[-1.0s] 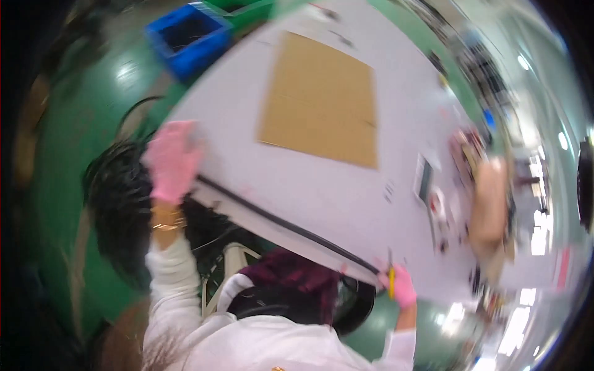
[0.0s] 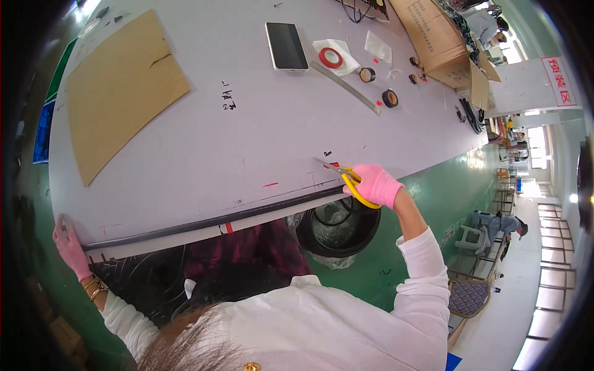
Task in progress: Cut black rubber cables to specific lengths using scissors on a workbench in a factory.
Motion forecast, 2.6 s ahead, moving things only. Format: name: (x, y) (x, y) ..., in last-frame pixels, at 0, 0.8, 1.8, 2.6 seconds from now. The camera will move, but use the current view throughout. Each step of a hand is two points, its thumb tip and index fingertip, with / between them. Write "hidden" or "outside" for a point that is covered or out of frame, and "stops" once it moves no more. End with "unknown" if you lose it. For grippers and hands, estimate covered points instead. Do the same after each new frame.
yellow-handled scissors: (349, 178) (341, 174) (331, 173) (338, 179)
long black rubber cable: (221, 220) (216, 220) (219, 215) (221, 206)
left hand: (66, 225)/(59, 216) (64, 226)/(57, 216) (332, 189)/(322, 177) (335, 193)/(328, 185)
right hand: (344, 190)/(357, 182) (346, 179)/(353, 179) (338, 178)/(345, 177) (345, 185)/(349, 180)

